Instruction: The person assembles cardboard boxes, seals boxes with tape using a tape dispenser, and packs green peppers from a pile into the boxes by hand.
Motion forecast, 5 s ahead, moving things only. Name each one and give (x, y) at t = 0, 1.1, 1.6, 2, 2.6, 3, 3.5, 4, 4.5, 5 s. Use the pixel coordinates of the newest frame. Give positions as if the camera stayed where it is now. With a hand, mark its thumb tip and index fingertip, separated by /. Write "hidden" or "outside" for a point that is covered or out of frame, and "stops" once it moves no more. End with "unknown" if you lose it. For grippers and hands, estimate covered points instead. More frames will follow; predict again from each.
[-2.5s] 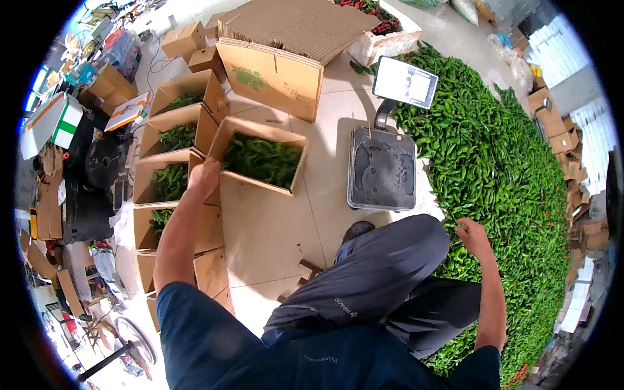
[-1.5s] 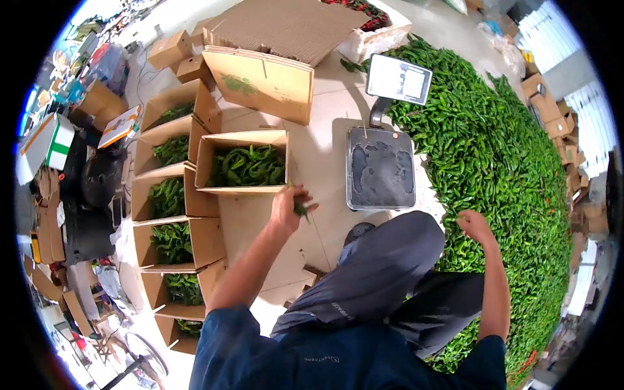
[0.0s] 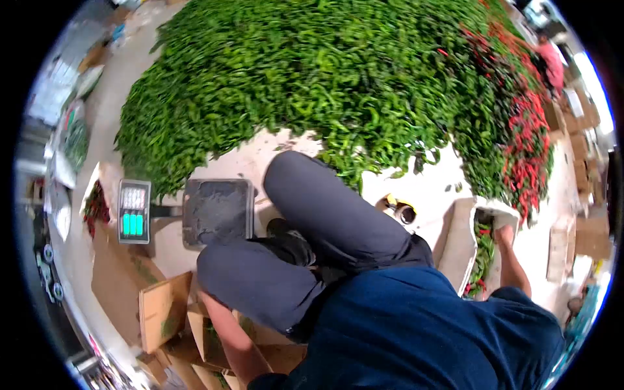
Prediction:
folding cardboard box with green print: (166, 310) (168, 312) (162, 308) (182, 241) (205, 224) (206, 224) (192, 212) (206, 212) (215, 209) (208, 216)
left hand: (211, 261)/(222, 257) (155, 311)/(148, 309) (143, 322)/(142, 317) (164, 216)/(158, 194) (158, 279)/(159, 285) (166, 281)/(160, 289) (156, 284)/(165, 274) (154, 249)/(144, 248) (183, 250)/(176, 243) (176, 259)/(167, 257)
right hand: (498, 229)/(501, 232) (406, 192)/(404, 191) (367, 154)/(367, 155) (159, 183)/(165, 171) (183, 166)/(200, 159) (179, 167)/(193, 160) (149, 193)/(155, 177) (158, 187)/(158, 159) (162, 181)/(157, 165) (167, 189)/(171, 167)

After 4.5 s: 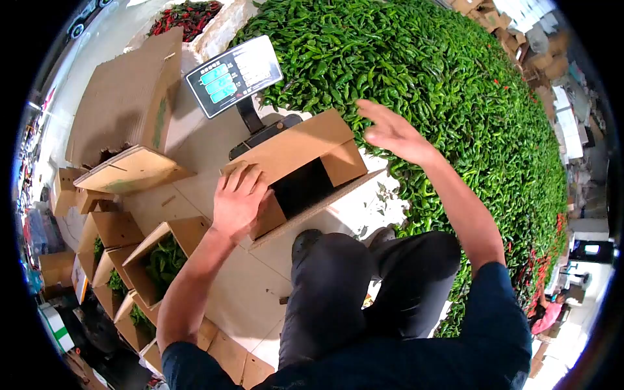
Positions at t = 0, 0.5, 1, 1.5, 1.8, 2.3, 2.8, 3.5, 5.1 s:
folding cardboard box with green print: (302, 175) (290, 176) (291, 177) (295, 174) (303, 174) (308, 171) (294, 164) (301, 167) (297, 162)
yellow tape dispenser: hidden hidden hidden hidden hidden (397, 309) (397, 312) (325, 150) (343, 137)
left hand: (261, 192)/(263, 178) (243, 190)/(230, 172) (255, 188)/(228, 173) (256, 185)/(238, 172) (256, 184)/(243, 175) (264, 200)/(259, 164) (243, 185)/(234, 162) (259, 166)/(238, 151) (170, 177)/(178, 176)
right hand: (365, 136)/(359, 104) (325, 126)/(344, 112) (335, 131)/(349, 128) (337, 136)/(347, 130) (414, 161)/(410, 162) (394, 309)/(403, 306) (403, 319)/(404, 318) (347, 147)/(348, 128) (354, 144)/(358, 130)

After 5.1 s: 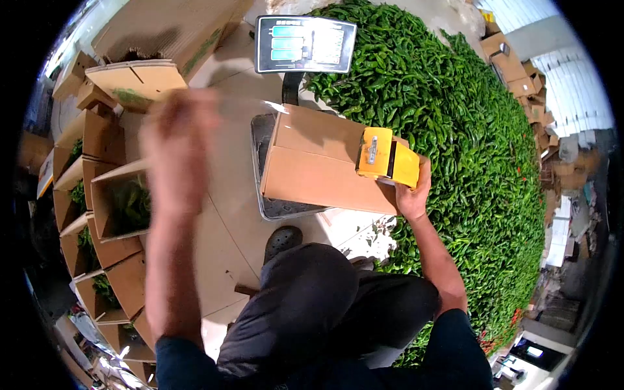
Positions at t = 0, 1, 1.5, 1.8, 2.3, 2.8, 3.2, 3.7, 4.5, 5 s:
folding cardboard box with green print: (331, 161) (321, 161) (322, 160) (322, 157) (331, 159) (344, 164) (348, 166) (362, 161) (392, 185) (386, 189)
yellow tape dispenser: (389, 159) (386, 161) (385, 161) (378, 162) (372, 164) (433, 173) (417, 183) (389, 182) (387, 179) (387, 197)
left hand: (207, 104)/(216, 108) (261, 163)/(254, 156) (264, 142)/(261, 141) (288, 170)/(275, 103) (288, 168)/(295, 122) (289, 166)/(294, 126) (288, 165)/(296, 123) (412, 200)/(424, 157) (410, 191)/(427, 165) (407, 178)/(424, 156)
right hand: (396, 171)/(406, 160) (390, 171)/(401, 152) (393, 171)/(402, 154) (392, 172)/(402, 153) (394, 175)/(403, 156) (459, 180)/(464, 158) (433, 195)/(444, 177) (388, 194)/(401, 178) (377, 196)/(374, 185) (385, 207)/(381, 198)

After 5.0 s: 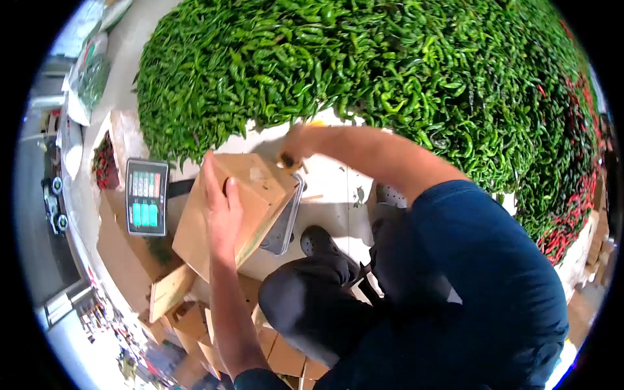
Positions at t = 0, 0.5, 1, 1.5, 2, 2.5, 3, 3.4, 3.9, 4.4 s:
folding cardboard box with green print: (237, 213) (232, 215) (233, 217) (231, 224) (229, 217) stops
yellow tape dispenser: (304, 141) (346, 149) stops
handful of green peppers: hidden hidden hidden hidden hidden hidden (393, 100) (400, 101) (429, 106) (439, 106)
left hand: (231, 185)/(210, 159) (182, 251)/(166, 242) (205, 256)/(210, 247) (246, 265)/(251, 267) (249, 271)/(254, 269) (320, 187)/(317, 172) (385, 91)/(355, 88) (397, 98)/(373, 92) (432, 126)/(414, 105) (439, 134)/(426, 112)
right hand: (299, 165)/(293, 159) (248, 153)/(255, 132) (255, 163)/(264, 167) (253, 166)/(264, 185) (348, 174)/(353, 173) (430, 166)/(448, 142) (402, 117)/(416, 85) (405, 114)/(417, 84) (437, 118)/(430, 115) (447, 125)/(442, 94)

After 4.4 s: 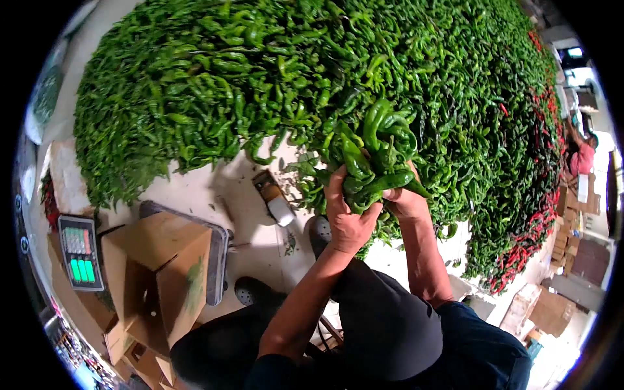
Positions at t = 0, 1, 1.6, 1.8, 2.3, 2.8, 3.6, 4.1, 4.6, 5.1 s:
handful of green peppers: (376, 158) (131, 312) (144, 297) hidden hidden hidden hidden hidden hidden hidden
small dark pepper scrap: hidden hidden hidden hidden hidden hidden (343, 193) (337, 197) (474, 297) hidden
left hand: (375, 195)/(357, 171) (153, 337)/(132, 318) (200, 386)/(174, 359) (219, 364)/(201, 333) (236, 324)/(227, 290) (236, 319)/(229, 287) (227, 321)/(221, 287) (227, 320)/(220, 290) (251, 332)/(248, 300) (277, 317)/(280, 280)
right hand: (384, 190)/(383, 140) (138, 305)/(115, 286) (342, 141)/(345, 140) (337, 174)/(340, 172) (359, 129)/(360, 120) (340, 129)/(340, 122) (336, 199)/(332, 194) (331, 203)/(334, 196) (468, 300)/(472, 296) (392, 280)/(405, 267)

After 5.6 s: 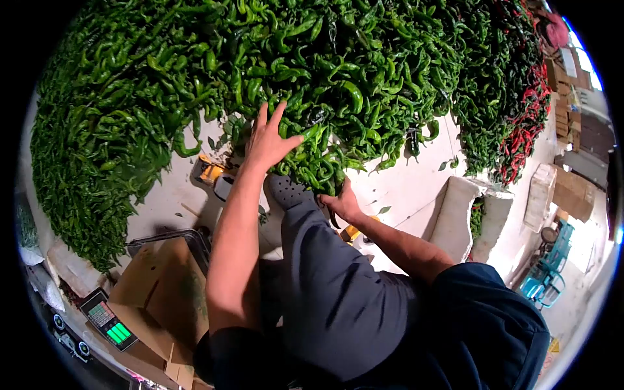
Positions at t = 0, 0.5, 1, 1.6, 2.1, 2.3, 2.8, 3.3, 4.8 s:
handful of green peppers: (314, 164) (316, 161) (325, 161) (334, 159) (313, 123) (208, 139) (125, 364) (141, 342) (159, 333)
left hand: (299, 139)/(283, 100) (317, 141)/(301, 112) (324, 162)/(316, 130) (330, 179)/(336, 156) (315, 181)/(330, 169) (227, 266)/(232, 271) outside (172, 361)/(152, 378) (165, 357)/(159, 358)
right hand: (319, 197)/(340, 176) (341, 155)/(328, 156) (327, 144)/(320, 148) (341, 157)/(332, 151) (332, 135)/(319, 101) (241, 190)/(218, 97) outside/(106, 365) (148, 358)/(121, 343) (152, 347)/(139, 331)

